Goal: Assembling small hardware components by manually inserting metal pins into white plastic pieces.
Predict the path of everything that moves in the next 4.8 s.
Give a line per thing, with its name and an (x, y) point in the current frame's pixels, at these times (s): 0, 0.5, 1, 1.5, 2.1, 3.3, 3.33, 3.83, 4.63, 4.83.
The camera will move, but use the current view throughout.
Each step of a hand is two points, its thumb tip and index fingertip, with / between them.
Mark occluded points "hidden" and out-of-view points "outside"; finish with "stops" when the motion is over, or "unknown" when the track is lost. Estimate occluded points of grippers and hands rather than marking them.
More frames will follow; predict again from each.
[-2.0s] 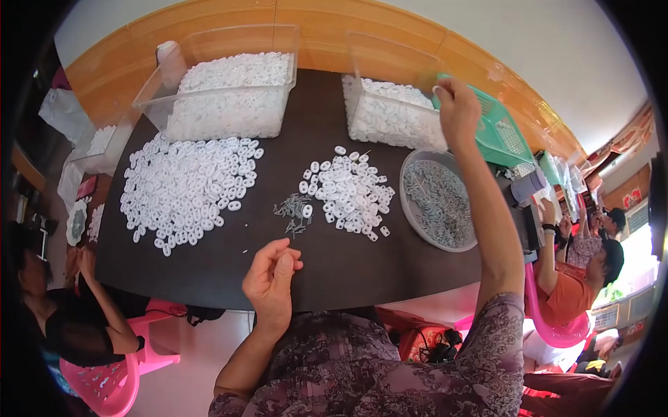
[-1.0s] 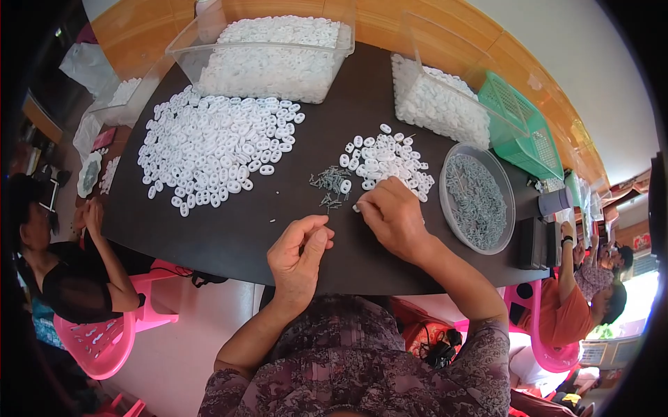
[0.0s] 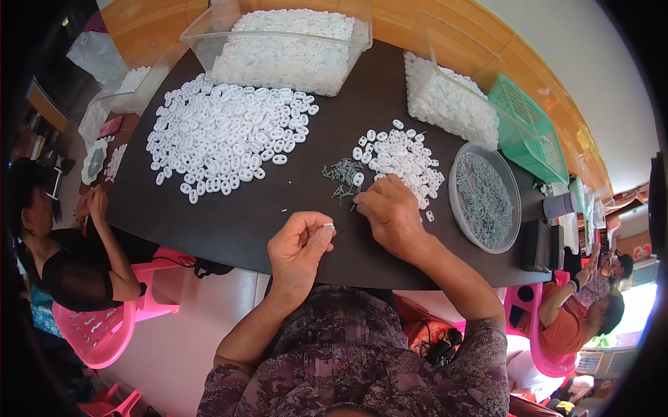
small white plastic insert: (329, 226) (329, 227) (329, 227) (331, 226) (346, 230) (341, 228) (341, 227) (341, 229) (340, 221) (340, 220)
grey metal pin: hidden (357, 211) hidden hidden (353, 232) (349, 228) (349, 229) (350, 230) (349, 224) (349, 221)
white oval plastic shell: (358, 179) (358, 179) (358, 179) (358, 179) (358, 179) (358, 179) (358, 179) (359, 180) (354, 233) (359, 232)
right hand: (364, 206)/(359, 201) (370, 210)/(365, 204) (371, 216)/(360, 212) (365, 218)/(362, 214) (361, 235)/(362, 224) (375, 192)/(374, 182) (374, 190)/(374, 180) (360, 182)/(364, 174) (359, 234)/(356, 220) (361, 235)/(357, 220)

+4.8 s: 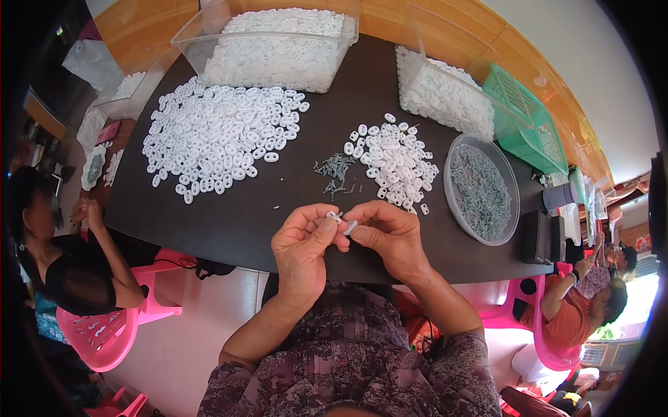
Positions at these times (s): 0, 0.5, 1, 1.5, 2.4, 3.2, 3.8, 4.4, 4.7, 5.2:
small white plastic insert: (332, 216) (336, 224) (337, 227) (340, 228) (352, 228) (379, 236) (387, 231) (375, 228) (371, 230) (370, 235)
white oval plastic shell: (351, 227) (359, 222) (353, 222) (348, 225) (355, 226) (380, 233) (389, 228) (377, 226) (373, 227) (371, 232)
left hand: (328, 219)/(332, 209) (335, 229)/(336, 216) (338, 233)/(336, 217) (339, 234)/(338, 219) (350, 230)/(352, 212) (374, 238)/(375, 217) (383, 232)/(382, 213) (369, 231)/(369, 212) (363, 231)/(365, 213) (362, 235)/(361, 218)
right hand: (353, 230)/(349, 215) (363, 222)/(357, 209) (359, 221)/(353, 211) (355, 223)/(352, 214) (360, 237)/(360, 224) (383, 244)/(388, 223) (386, 241)/(394, 220) (372, 241)/(386, 218) (368, 240)/(381, 217) (365, 243)/(379, 221)

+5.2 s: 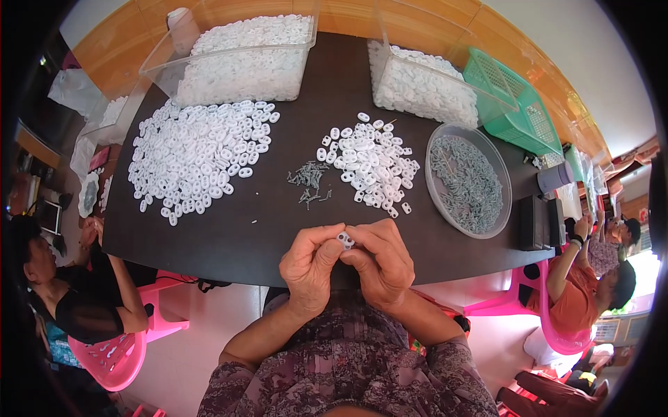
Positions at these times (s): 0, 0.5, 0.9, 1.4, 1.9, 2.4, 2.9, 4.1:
small white plastic insert: (345, 242) (345, 243) (345, 240) (341, 246) (337, 246) (337, 245) (335, 253) hidden
white oval plastic shell: (345, 240) (345, 241) (345, 238) (341, 243) (337, 243) (337, 244) (335, 252) hidden
left hand: (337, 243)/(337, 226) (333, 235)/(336, 225) (333, 244)/(338, 220) (330, 250)/(332, 230) (325, 246)/(327, 232) (330, 248)/(332, 226) (326, 258)/(328, 239) (333, 245)/(335, 232)
right hand: (343, 250)/(352, 228) (338, 252)/(348, 229) (340, 251)/(353, 225) (337, 255)/(349, 230) (333, 256)/(344, 231) (331, 256)/(342, 232) (328, 262)/(341, 240) (451, 67)/(452, 59)

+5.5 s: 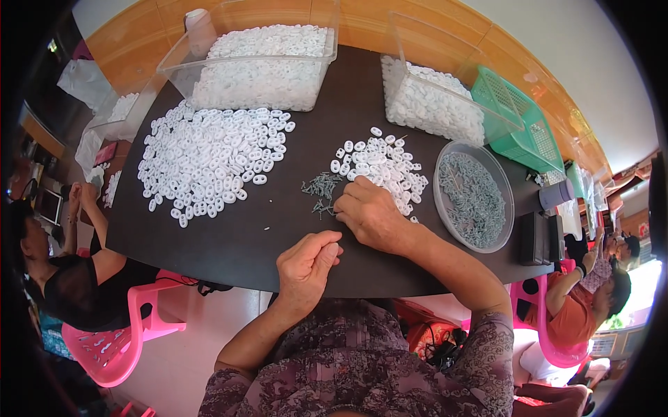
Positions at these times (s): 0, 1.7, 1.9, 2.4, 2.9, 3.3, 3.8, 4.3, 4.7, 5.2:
small white plastic insert: hidden (337, 184) (340, 206) (333, 223) (330, 218) (319, 228) (328, 239) (332, 237) (329, 244) (330, 245)
grey metal pin: hidden (370, 210) (365, 215) (352, 226) (337, 238) (332, 243) (337, 240) (336, 244) stops
left hand: (335, 245)/(337, 235) (336, 170)/(336, 179) (336, 193)/(340, 200) (332, 224)/(333, 216) (334, 228)/(332, 215) (326, 230)/(326, 209) (326, 240)/(327, 220) (331, 244)/(329, 226) (328, 246)/(329, 232) (330, 248)/(331, 235)
right hand: (342, 216)/(343, 211) (373, 213)/(374, 204) (363, 217)/(363, 207) (344, 231)/(344, 223) (344, 244)/(342, 232) (340, 248)/(333, 232) (344, 248)/(341, 234) (342, 250)/(339, 242) stops

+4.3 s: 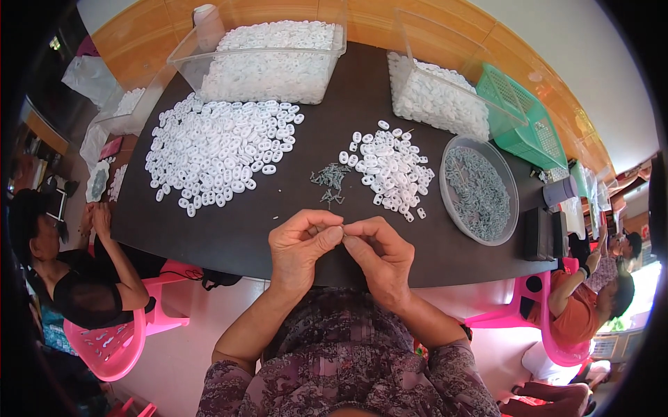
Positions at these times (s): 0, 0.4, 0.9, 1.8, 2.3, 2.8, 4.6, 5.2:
small white plastic insert: (340, 226) (337, 233) (338, 234) (334, 233) (332, 233) (324, 229) hidden hidden
grey metal pin: (344, 232) (345, 235) (344, 237) (340, 236) (338, 234) (331, 229) hidden hidden
left hand: (339, 232)/(337, 215) (337, 235)/(338, 221) (338, 237)/(340, 224) (334, 236)/(330, 217) (334, 237)/(328, 220) (322, 230)/(322, 218) unknown
right hand: (350, 239)/(348, 231) (352, 238)/(351, 229) (350, 240)/(349, 230) (348, 236)/(348, 228) (341, 234)/(344, 232) (375, 207)/(373, 197) (349, 156)/(350, 152) (342, 155)/(339, 150)

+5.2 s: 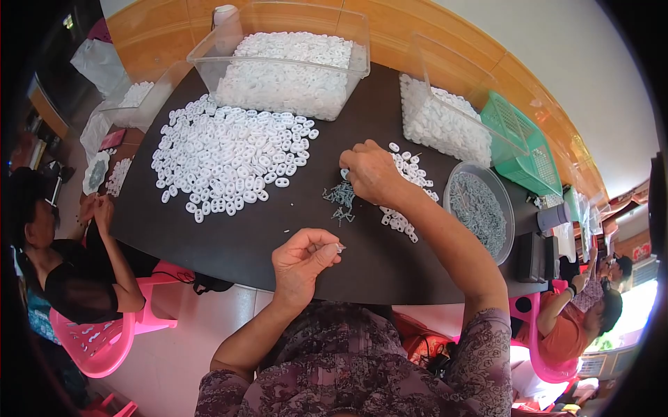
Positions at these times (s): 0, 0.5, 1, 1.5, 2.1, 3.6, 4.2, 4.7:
small white plastic insert: hidden (338, 246) (338, 237) (351, 244) (356, 255) (355, 250) (360, 250) (357, 255)
grey metal pin: hidden (344, 247) hidden hidden (362, 250) hidden hidden hidden
white oval plastic shell: (344, 173) (351, 198) (360, 234) (367, 245) (370, 242) (359, 246) stops
right hand: (351, 173)/(349, 168) (344, 171)/(350, 164) (362, 238)/(368, 230) (365, 251)/(369, 241) (373, 242)/(367, 231) (361, 255)/(361, 240) (363, 258)/(374, 238) (368, 257)/(366, 240)

